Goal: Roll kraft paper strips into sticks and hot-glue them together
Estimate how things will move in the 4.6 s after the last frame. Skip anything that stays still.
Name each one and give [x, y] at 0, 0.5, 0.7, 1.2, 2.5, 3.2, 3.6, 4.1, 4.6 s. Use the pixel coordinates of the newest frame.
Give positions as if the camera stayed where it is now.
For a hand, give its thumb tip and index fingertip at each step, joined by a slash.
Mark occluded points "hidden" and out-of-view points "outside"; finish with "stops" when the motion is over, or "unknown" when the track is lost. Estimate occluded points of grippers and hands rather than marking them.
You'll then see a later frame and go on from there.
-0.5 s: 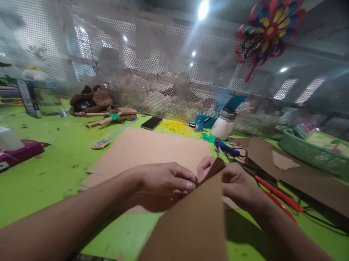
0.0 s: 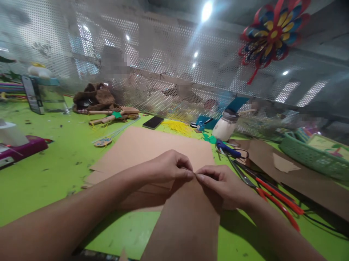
brown kraft paper strip: [187, 217] [179, 210] [177, 214] [181, 214] [182, 212] [180, 210] [183, 207] [182, 209] [184, 212]
left hand: [195, 174]/[193, 175] [183, 164]/[186, 164] [188, 167]/[189, 167] [185, 169]/[194, 170] [192, 167]/[183, 177] [185, 168]/[188, 173] [186, 168]/[193, 170] [184, 169]/[190, 172] [185, 169]/[187, 172]
right hand: [197, 177]/[191, 182] [202, 170]/[195, 167] [201, 173]/[193, 168] [201, 174]/[195, 169] [204, 179]/[193, 170] [204, 173]/[201, 174] [205, 171]/[202, 172] [205, 171]/[201, 174] [203, 172]/[204, 178]

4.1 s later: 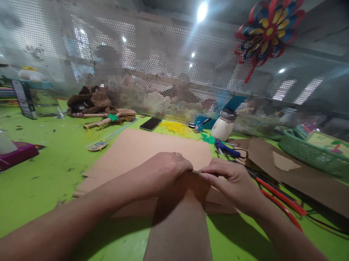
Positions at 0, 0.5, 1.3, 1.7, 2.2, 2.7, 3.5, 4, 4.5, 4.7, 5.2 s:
brown kraft paper strip: [180, 217] [182, 220] [183, 217] [187, 218] [187, 219] [185, 221] [207, 225] [160, 223] [186, 229] [183, 223] [190, 222]
left hand: [182, 173]/[188, 176] [182, 172]/[185, 175] [183, 168]/[186, 172] [179, 172]/[177, 178] [178, 169]/[167, 174] [181, 173]/[182, 176] [190, 181]/[191, 182] [196, 190]/[194, 190] [191, 181]/[194, 180] [187, 172]/[188, 172] [187, 176]/[190, 173]
right hand: [203, 175]/[199, 178] [201, 176]/[203, 182] [203, 174]/[198, 170] [203, 172]/[204, 183] [204, 169]/[209, 182] [200, 172]/[205, 186] [215, 169]/[205, 161] [207, 185]/[196, 184] [197, 181]/[199, 192] [203, 179]/[197, 182] [203, 176]/[197, 178]

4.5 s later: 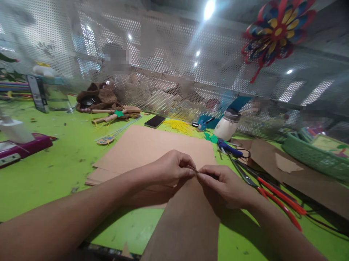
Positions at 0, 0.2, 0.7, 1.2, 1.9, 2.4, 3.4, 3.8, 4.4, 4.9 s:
brown kraft paper strip: [188, 219] [186, 213] [193, 212] [193, 210] [199, 212] [200, 213] [191, 210] [189, 206] [192, 201] [193, 201]
left hand: [194, 176]/[196, 175] [191, 167]/[191, 167] [190, 170]/[193, 169] [192, 169]/[191, 169] [187, 172]/[191, 172] [199, 167]/[197, 173] [196, 170]/[196, 172] [195, 167]/[196, 169] [191, 165]/[196, 167] [193, 167]/[203, 163]
right hand: [200, 176]/[201, 186] [206, 174]/[199, 177] [206, 171]/[200, 173] [203, 171]/[198, 169] [203, 174]/[198, 168] [203, 174]/[197, 169] [204, 166]/[201, 160] [205, 169]/[202, 160] [209, 169]/[202, 167] [210, 166]/[201, 162]

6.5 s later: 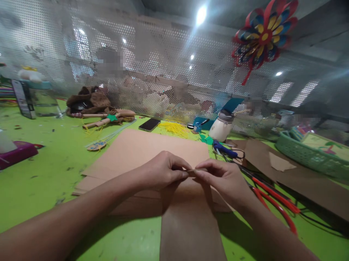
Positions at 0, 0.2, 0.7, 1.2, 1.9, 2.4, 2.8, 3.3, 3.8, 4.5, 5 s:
brown kraft paper strip: [190, 216] [190, 217] [201, 216] [200, 208] [195, 207] [181, 213] [178, 224] [176, 217] [180, 213] [191, 204] [211, 216]
left hand: [188, 176]/[195, 176] [189, 176]/[195, 176] [183, 174]/[179, 179] [187, 166]/[177, 172] [187, 163]/[186, 172] [181, 167]/[179, 173] [183, 177]/[183, 182] [182, 180]/[181, 184] [178, 174]/[178, 178] [182, 163]/[180, 169] [196, 194]/[194, 196]
right hand: [196, 174]/[195, 173] [197, 172]/[197, 174] [204, 166]/[206, 169] [206, 164]/[207, 164] [206, 164]/[207, 166] [198, 173]/[204, 183] [192, 178]/[195, 185] [188, 181]/[190, 190] [192, 177]/[196, 186] [213, 154]/[202, 155] [204, 202]/[195, 196]

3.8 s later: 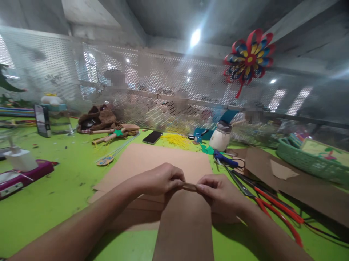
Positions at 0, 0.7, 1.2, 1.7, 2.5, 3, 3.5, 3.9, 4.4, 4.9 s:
brown kraft paper strip: [185, 223] [196, 214] [212, 223] [185, 220] [183, 222] [185, 236] [193, 238] [186, 232] [185, 230] [186, 226]
left hand: [182, 185]/[182, 189] [185, 174]/[183, 180] [199, 202]/[197, 205] [189, 168]/[192, 177] [186, 178]/[185, 180] [191, 181]/[186, 193] [192, 190]/[189, 199] [191, 189]/[185, 197] [190, 186]/[189, 191] [190, 186]/[192, 190]
right hand: [195, 188]/[200, 196] [213, 165]/[203, 166] [206, 210]/[198, 205] [199, 188]/[200, 198] [201, 183]/[192, 181] [199, 200]/[187, 186] unknown

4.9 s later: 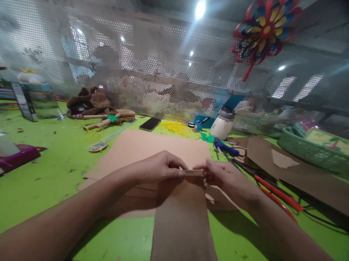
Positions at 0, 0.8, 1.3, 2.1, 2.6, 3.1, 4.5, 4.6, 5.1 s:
brown kraft paper strip: [182, 216] [182, 217] [181, 217] [186, 217] [181, 216] [182, 221] [182, 221] [182, 222] [190, 222]
left hand: [187, 175]/[190, 179] [187, 176]/[190, 179] [188, 175]/[193, 176] [178, 174]/[182, 178] [178, 174]/[181, 177] [172, 175]/[174, 180] [175, 179]/[181, 182] [177, 180]/[181, 182] [185, 181]/[190, 182]
right hand: [203, 163]/[194, 174] [198, 170]/[206, 189] [196, 175]/[193, 180] [198, 173]/[202, 184] [197, 176]/[197, 184] [197, 177]/[206, 190] [195, 180]/[206, 192] [195, 181]/[206, 193] [205, 186]/[193, 173]

